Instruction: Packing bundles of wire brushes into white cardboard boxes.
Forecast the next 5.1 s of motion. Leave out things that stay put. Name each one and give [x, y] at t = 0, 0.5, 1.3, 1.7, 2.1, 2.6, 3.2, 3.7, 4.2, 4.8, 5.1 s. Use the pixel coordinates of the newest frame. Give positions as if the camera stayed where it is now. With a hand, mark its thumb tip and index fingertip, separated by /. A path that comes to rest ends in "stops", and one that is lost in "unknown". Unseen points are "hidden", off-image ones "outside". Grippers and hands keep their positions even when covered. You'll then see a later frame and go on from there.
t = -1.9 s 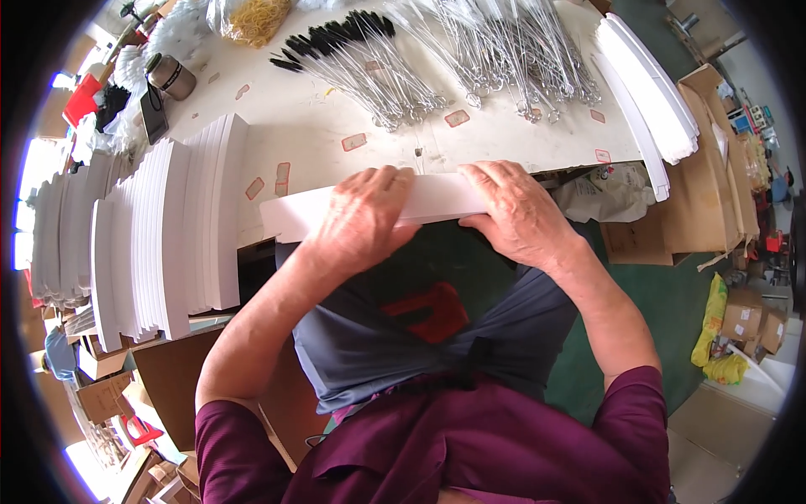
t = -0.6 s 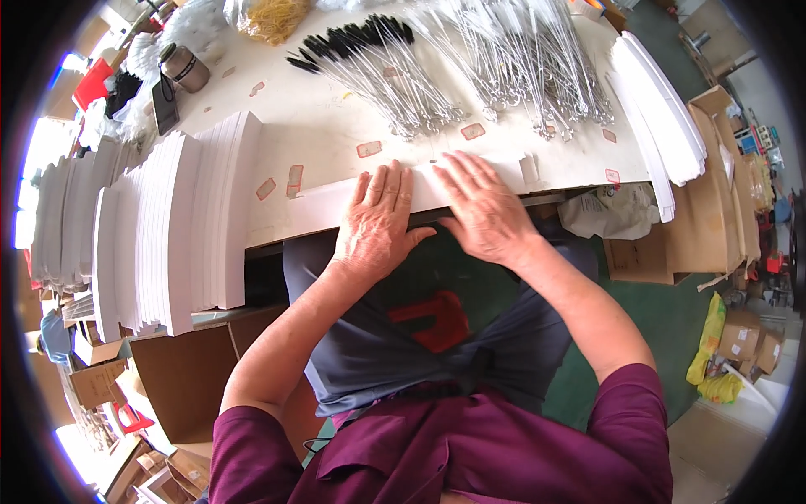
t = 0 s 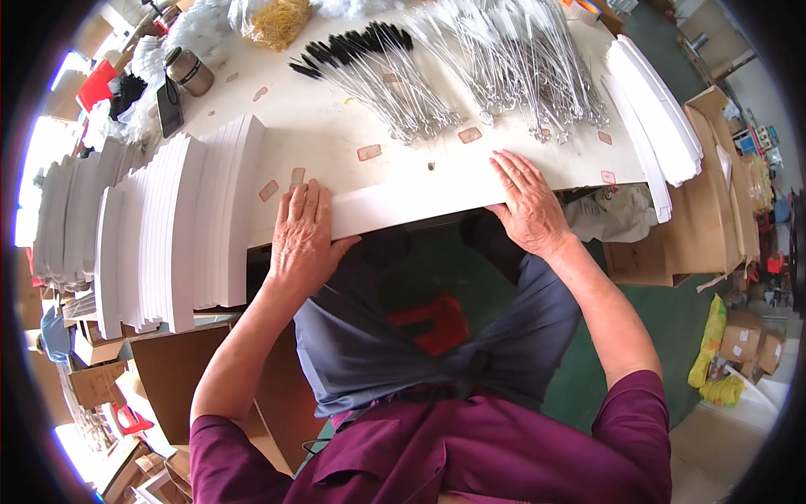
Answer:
long white cardboard box: [409, 198] [374, 264] [371, 316] [369, 330] [370, 342] [370, 340] [360, 332] [360, 328] [363, 335] [357, 292] [344, 215]
left hand: [348, 237]/[324, 185] [419, 279]/[402, 239] [424, 307]/[416, 252] [418, 305]/[414, 271] [420, 307]/[406, 264] [421, 308]/[407, 259] [414, 311]/[403, 280] [415, 306]/[396, 275] [412, 306]/[401, 274] [412, 291]/[401, 247] [391, 240]/[406, 201]
right hand: [493, 199]/[498, 155] [451, 249]/[450, 215] [432, 285]/[430, 285] [428, 290]/[434, 254] [424, 290]/[422, 272] [412, 286]/[427, 286] [428, 271]/[433, 286] [409, 294]/[415, 267] [409, 302]/[413, 270] [444, 252]/[443, 228] [465, 235]/[467, 206]

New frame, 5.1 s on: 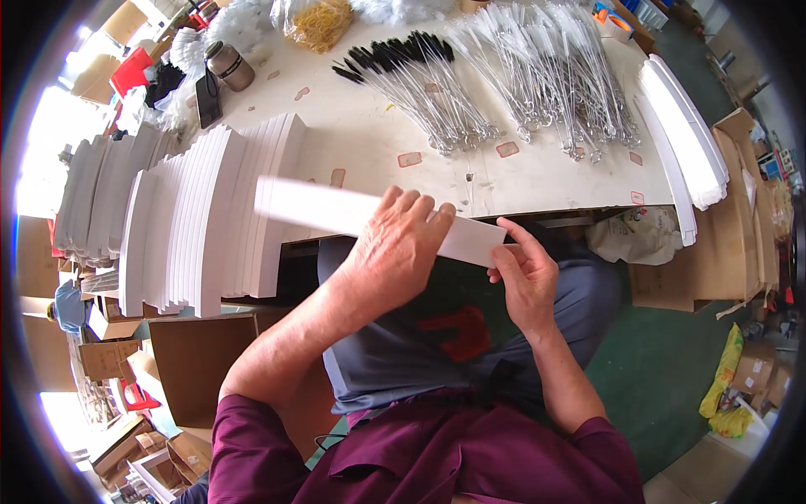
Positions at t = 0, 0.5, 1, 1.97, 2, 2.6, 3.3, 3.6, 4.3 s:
long white cardboard box: [382, 219] [377, 159] [375, 157] [378, 164] stops
bundle of black-bristled wire brushes: hidden hidden hidden [365, 94] [359, 92] [278, 81] [521, 186] [541, 198] [537, 220]
left hand: [426, 247]/[444, 210] [378, 206]/[410, 178] [408, 189]/[423, 158] [384, 111]/[402, 119] [374, 108]/[393, 114] [253, 183]/[288, 171] [441, 248]/[463, 258] [444, 249]/[456, 254] [430, 245]/[447, 254]
right hand: [498, 247]/[501, 220] [481, 191]/[483, 178] [456, 153]/[461, 152] [440, 123]/[440, 95] [443, 123]/[442, 95] [444, 121]/[445, 98] [533, 160]/[505, 165] [553, 176]/[525, 178] [560, 200]/[531, 194]

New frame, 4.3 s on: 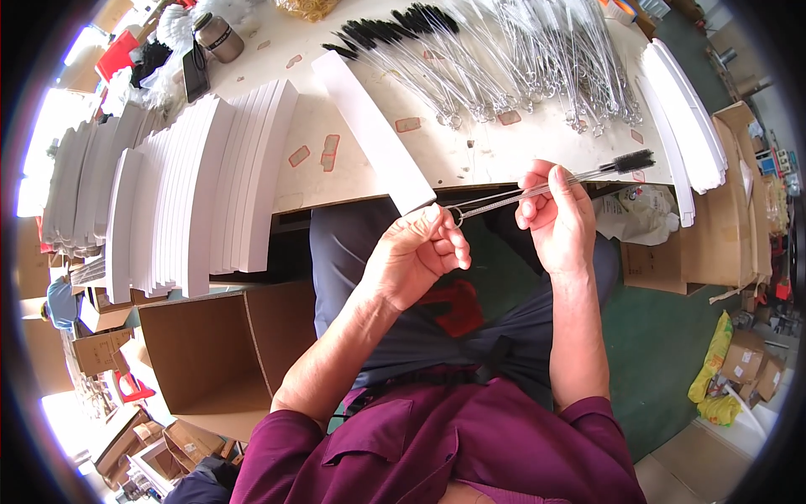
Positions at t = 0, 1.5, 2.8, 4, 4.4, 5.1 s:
bundle of black-bristled wire brushes: [542, 189] [585, 178] [583, 130] [521, 76] [512, 64] [492, 191]
bundle of white-bristled wire brushes: hidden hidden hidden outside [481, 49] [490, 191]
left hand: [430, 212]/[447, 222] [522, 271]/[510, 281] [509, 95]/[501, 92] outside outside [413, 76]/[410, 79]
right hand: [564, 169]/[534, 163] [589, 174]/[564, 167] [581, 127]/[562, 131] [518, 58]/[504, 66] [513, 50]/[495, 69] [502, 198]/[478, 218]

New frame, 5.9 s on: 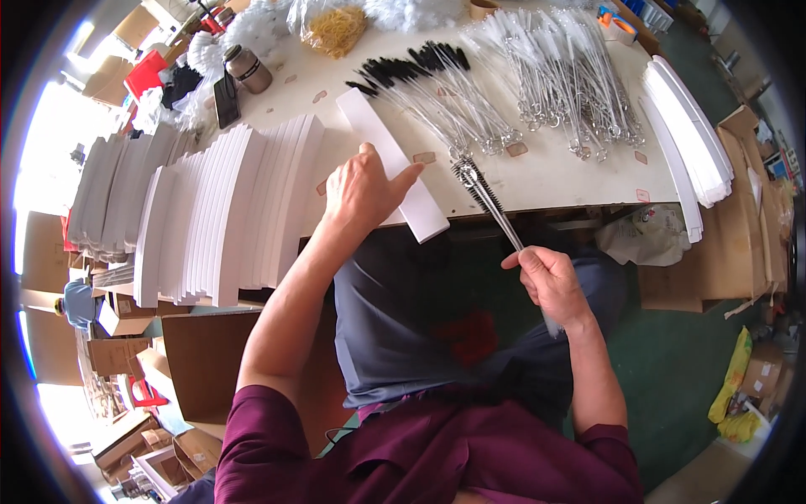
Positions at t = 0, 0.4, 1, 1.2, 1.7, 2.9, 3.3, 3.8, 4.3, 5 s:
long white cardboard box: [392, 161] [385, 162] [402, 209] [438, 267] [436, 303] [364, 293] [367, 302] [390, 318] [397, 319] [376, 323]
bundle of black-bristled wire brushes: [514, 242] [517, 252] [532, 236] [553, 205] [529, 221] [528, 297] [523, 299] [474, 307] [468, 299] [477, 313]
bundle of white-bristled wire brushes: [514, 242] [517, 252] [532, 236] [553, 205] [529, 221] [528, 297] [523, 299] [477, 310] [473, 302] [480, 318]
left hand: [413, 171]/[372, 167] [407, 173]/[368, 166] [373, 226]/[401, 233] [384, 293]/[414, 293] [378, 322]/[404, 324] [389, 303]/[411, 257] [402, 314]/[428, 273] [426, 331]/[444, 289] [426, 328]/[440, 289] [403, 331]/[418, 295]
right hand: [521, 250]/[507, 269] [523, 259]/[510, 279] [538, 242]/[518, 259] [557, 211]/[536, 225] [536, 227]/[522, 248] [540, 299]/[540, 322] [530, 297]/[536, 317] [486, 293]/[493, 282] [508, 259]/[526, 274] [537, 305]/[537, 308]

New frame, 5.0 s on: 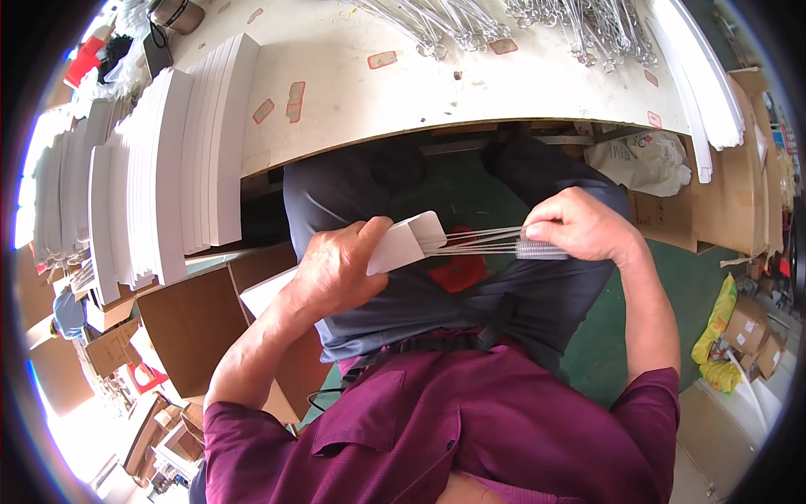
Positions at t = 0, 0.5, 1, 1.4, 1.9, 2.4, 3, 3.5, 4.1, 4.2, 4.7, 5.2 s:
long white cardboard box: [340, 265] [332, 258] [318, 258] [317, 256] [316, 263] [319, 270] [323, 272] [350, 276] [363, 276] stops
bundle of black-bristled wire brushes: [460, 242] [447, 237] [509, 212] [513, 216] [510, 221] [507, 227] [504, 235] [465, 236] [446, 238] [437, 236] [443, 229] [445, 237]
bundle of white-bristled wire brushes: [463, 248] [447, 238] [509, 212] [513, 215] [509, 219] [507, 226] [504, 234] [465, 238] [451, 237] [447, 234] [453, 234] [456, 244]
left hand: [373, 270]/[386, 226] [372, 265]/[383, 217] [354, 263]/[363, 210] [354, 260]/[362, 210] [353, 272]/[367, 218] [360, 280]/[377, 231] [366, 277]/[379, 224] [394, 280]/[404, 233] [404, 281]/[413, 233] [403, 275]/[413, 226] [398, 269]/[407, 221] [400, 277]/[408, 224]
right hand: [532, 233]/[531, 236] [466, 249]/[472, 249] [526, 218]/[529, 211] [528, 214]/[525, 220] [520, 221]/[523, 221] [513, 231]/[518, 223] [511, 238]/[515, 242] [450, 225]/[455, 203] [485, 180]/[507, 191] [470, 181]/[482, 185] [488, 192]/[481, 197] [470, 212]/[460, 214]

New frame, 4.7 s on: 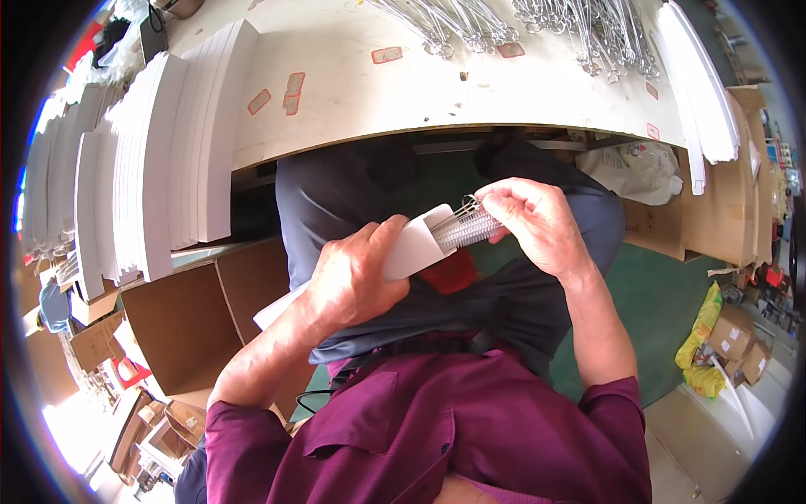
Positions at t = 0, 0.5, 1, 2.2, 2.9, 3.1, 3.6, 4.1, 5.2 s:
long white cardboard box: [353, 270] [351, 273] [355, 276] [360, 289] [362, 296] [360, 296] [363, 291] [364, 293] [335, 285]
left hand: [393, 271]/[404, 222] [394, 278]/[405, 225] [399, 281]/[406, 226] [423, 273]/[410, 216] [421, 274]/[415, 227] [421, 271]/[403, 206] [425, 267]/[411, 216] [426, 268]/[408, 220] [346, 285]/[339, 257]
right hand: [488, 196]/[480, 201] [469, 216]/[458, 217] [444, 251]/[461, 188] [435, 253]/[435, 222] [435, 244]/[429, 249] [426, 246]/[423, 244] [424, 233]/[426, 239] [428, 241]/[431, 249] [413, 201]/[405, 179]

